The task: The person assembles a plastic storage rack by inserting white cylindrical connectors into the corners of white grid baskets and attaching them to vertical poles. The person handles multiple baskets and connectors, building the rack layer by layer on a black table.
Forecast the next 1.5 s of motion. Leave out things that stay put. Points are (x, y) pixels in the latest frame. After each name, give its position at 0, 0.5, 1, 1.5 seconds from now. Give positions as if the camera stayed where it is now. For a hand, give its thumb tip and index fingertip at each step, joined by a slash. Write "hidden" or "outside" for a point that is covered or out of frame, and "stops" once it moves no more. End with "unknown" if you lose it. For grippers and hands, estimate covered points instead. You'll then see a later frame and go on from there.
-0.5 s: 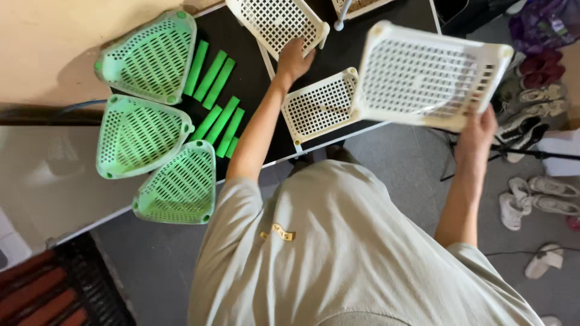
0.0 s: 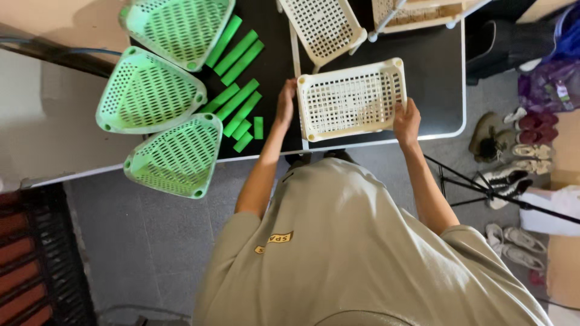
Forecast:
left hand: (287, 81)/(302, 80) (296, 77)/(306, 82) stops

